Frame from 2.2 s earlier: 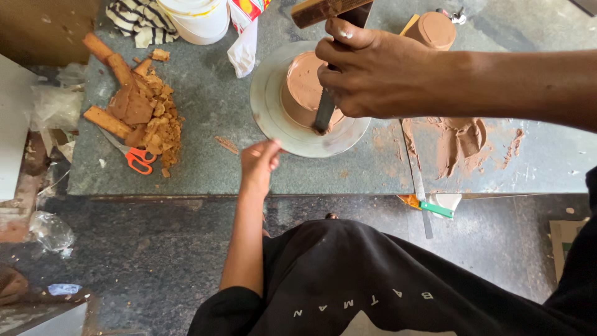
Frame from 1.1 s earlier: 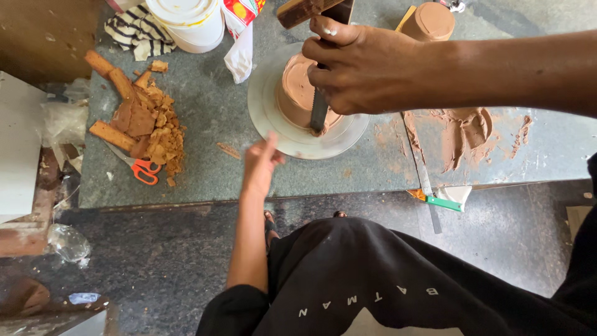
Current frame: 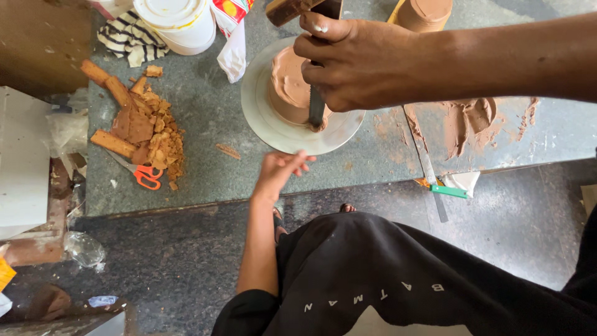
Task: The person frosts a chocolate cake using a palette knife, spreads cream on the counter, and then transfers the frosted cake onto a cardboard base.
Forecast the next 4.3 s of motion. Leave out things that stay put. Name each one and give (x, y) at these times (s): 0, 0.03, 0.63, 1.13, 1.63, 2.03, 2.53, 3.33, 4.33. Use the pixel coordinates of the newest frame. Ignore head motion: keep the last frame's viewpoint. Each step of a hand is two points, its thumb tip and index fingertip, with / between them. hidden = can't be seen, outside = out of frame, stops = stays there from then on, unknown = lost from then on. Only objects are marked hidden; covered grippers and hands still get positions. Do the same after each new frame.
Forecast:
large chocolate-frosted cake: (292, 85) (292, 84) (309, 80) (293, 84) (280, 89) (283, 85) (282, 72) (281, 81) (289, 74)
round metal turntable: (302, 97) (303, 97) (307, 91) (292, 96) (280, 99) (285, 96) (286, 79) (279, 91) (292, 79)
metal try-square scraper with brown handle: (321, 70) (323, 70) (368, 67) (445, 130) (484, 161) (525, 135) (511, 165) (444, 117) (439, 70)
palette knife with green handle: (424, 157) (424, 157) (424, 157) (424, 157) (424, 157) (424, 157) (424, 157) (424, 157) (519, 168)
left hand: (299, 151)/(302, 160) (293, 147)/(295, 158) (279, 133)/(284, 148) (250, 128)/(252, 122) (249, 132)/(254, 115) (253, 131)/(252, 115) (259, 123)/(264, 107) (255, 136)/(268, 124) (268, 125)/(270, 106)
right hand: (359, 78)/(359, 72) (361, 77)/(360, 70) (406, 62)/(393, 53) (498, 132)/(504, 110) (465, 220)/(470, 199) (486, 185)/(497, 167) (476, 210)/(482, 194) (426, 150)/(428, 138) (507, 188)/(517, 176)

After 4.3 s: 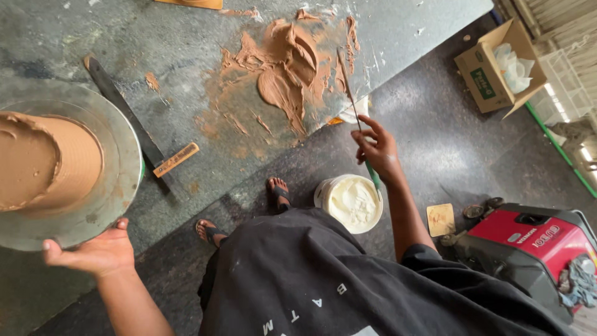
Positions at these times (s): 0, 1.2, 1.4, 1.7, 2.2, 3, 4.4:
large chocolate-frosted cake: (45, 163) (43, 172) (41, 173) (40, 182) (55, 190) (40, 198) (58, 209)
round metal turntable: (56, 165) (56, 175) (55, 181) (55, 189) (63, 202) (46, 211) (58, 224)
palette knife with green handle: (356, 114) (372, 67) (360, 73) (321, 144) (247, 162) (282, 133) (279, 150)
left hand: (51, 247)/(60, 205) (52, 263)/(87, 215) (58, 265)/(96, 215) (77, 254)/(107, 213) (101, 242)/(128, 215) (96, 240)/(124, 219) (123, 239)/(138, 219)
right hand: (356, 139)/(362, 118) (383, 86)/(384, 68) (372, 100)/(371, 83) (329, 168)/(331, 151) (273, 187)/(269, 168) (301, 155)/(302, 150) (298, 167)/(292, 160)

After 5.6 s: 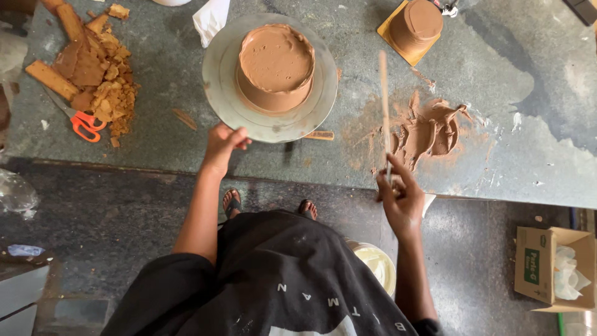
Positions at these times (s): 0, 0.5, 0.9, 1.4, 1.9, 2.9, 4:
round metal turntable: (270, 78) (265, 76) (267, 72) (263, 73) (267, 79) (267, 82) (277, 90)
palette knife with green handle: (386, 131) (338, 101) (301, 95) (359, 179) (331, 99) (363, 178) (328, 98)
left hand: (245, 131)/(248, 125) (230, 115)/(231, 127) (232, 114)/(233, 129) (213, 111)/(225, 127) (249, 127)/(251, 131) (221, 114)/(221, 116) (234, 127)/(240, 136)
right hand: (380, 179)/(389, 159) (358, 150)/(359, 125) (337, 144)/(334, 124) (360, 197)/(362, 199) (346, 148)/(353, 125) (357, 201)/(359, 197) (344, 141)/(344, 122)

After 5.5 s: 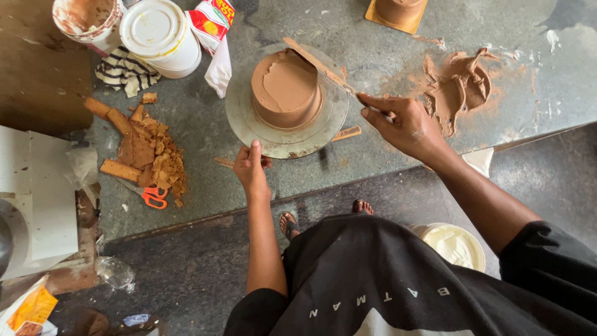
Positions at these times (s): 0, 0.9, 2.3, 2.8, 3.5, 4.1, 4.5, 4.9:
large chocolate-frosted cake: (285, 89) (280, 91) (295, 92) (295, 92) (291, 96) (273, 104) (264, 105) (265, 107)
round metal turntable: (286, 100) (281, 100) (293, 101) (293, 101) (291, 103) (278, 111) (273, 112) (272, 113)
palette knife with green handle: (338, 81) (392, 156) (343, 84) (335, 94) (404, 119) (444, 145) (421, 141) (408, 158)
left hand: (256, 141)/(260, 153) (235, 136)/(243, 146) (267, 143)/(276, 157) (265, 141)/(277, 155) (281, 151)/(294, 163) (247, 160)/(257, 162) (255, 169)/(264, 157) (248, 165)/(253, 152)
right hand: (365, 114)/(361, 94) (400, 182)/(399, 167) (373, 119)/(368, 101) (365, 126)/(359, 109) (404, 158)/(404, 148) (454, 180)/(459, 160) (424, 178)/(427, 167) (432, 188)/(427, 173)

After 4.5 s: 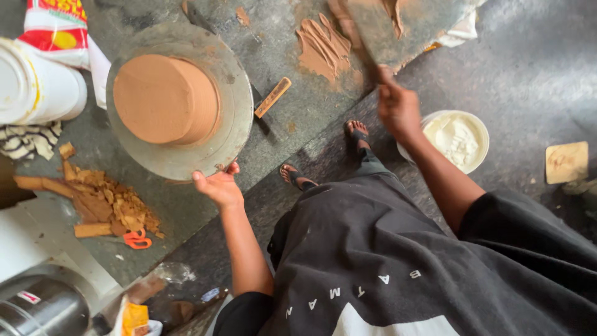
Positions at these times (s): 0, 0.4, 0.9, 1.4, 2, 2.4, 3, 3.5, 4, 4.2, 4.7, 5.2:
large chocolate-frosted cake: (165, 100) (167, 102) (177, 103) (165, 104) (157, 106) (155, 105) (157, 102) (157, 101) (154, 102) (151, 102) (156, 105) (149, 107)
round metal turntable: (180, 103) (180, 104) (189, 108) (177, 109) (167, 115) (165, 115) (167, 112) (166, 111) (162, 110) (160, 111) (161, 117) (157, 120)
palette knife with green handle: (362, 49) (349, 81) (362, 81) (352, 110) (253, 58) (144, 98) (162, 100) (151, 132) (271, 39) (328, 90) (244, 61) (148, 92)
left hand: (193, 175)/(204, 150) (183, 176)/(189, 151) (188, 182)/(200, 152) (213, 162)/(238, 145) (168, 181)/(180, 182) (151, 176)/(169, 178) (148, 171)/(163, 172) (151, 171)/(167, 173) (199, 170)/(212, 167) (237, 171)/(240, 161) (151, 176)/(164, 170) (165, 173)/(174, 169)
right hand: (381, 92)/(380, 77) (388, 105)/(376, 91) (397, 111)/(393, 109) (377, 125)/(380, 120) (295, 120)/(299, 91) (211, 127)/(186, 105) (220, 129)/(199, 107) (211, 155)/(188, 136) (318, 96)/(307, 73) (344, 118)/(338, 103) (287, 106)/(284, 79) (204, 115)/(186, 93)

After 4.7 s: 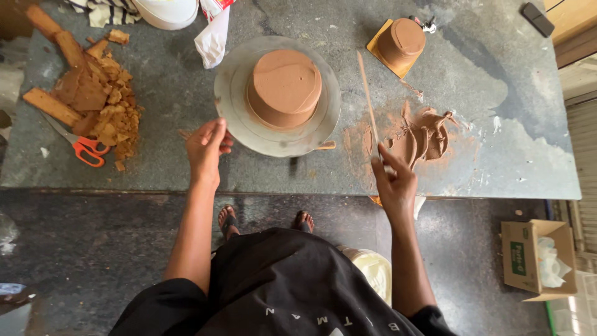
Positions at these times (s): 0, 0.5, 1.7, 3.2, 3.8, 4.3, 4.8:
round metal turntable: (277, 97) (282, 97) (277, 98) (280, 101) (278, 103) (283, 108) (268, 100)
palette knife with green handle: (372, 119) (336, 84) (389, 133) (339, 91) (317, 101) (299, 120) (354, 164)
left hand: (222, 122)/(228, 127) (240, 130)/(243, 134) (259, 148)/(259, 156) (266, 153)/(270, 163) (264, 155)/(270, 162) (269, 154)/(274, 162) (303, 168)/(305, 166)
right hand: (375, 161)/(382, 147) (356, 124)/(358, 106) (372, 171)/(379, 159) (355, 137)/(361, 117) (338, 146)/(343, 124) (327, 164)/(328, 142) (361, 186)/(363, 179)

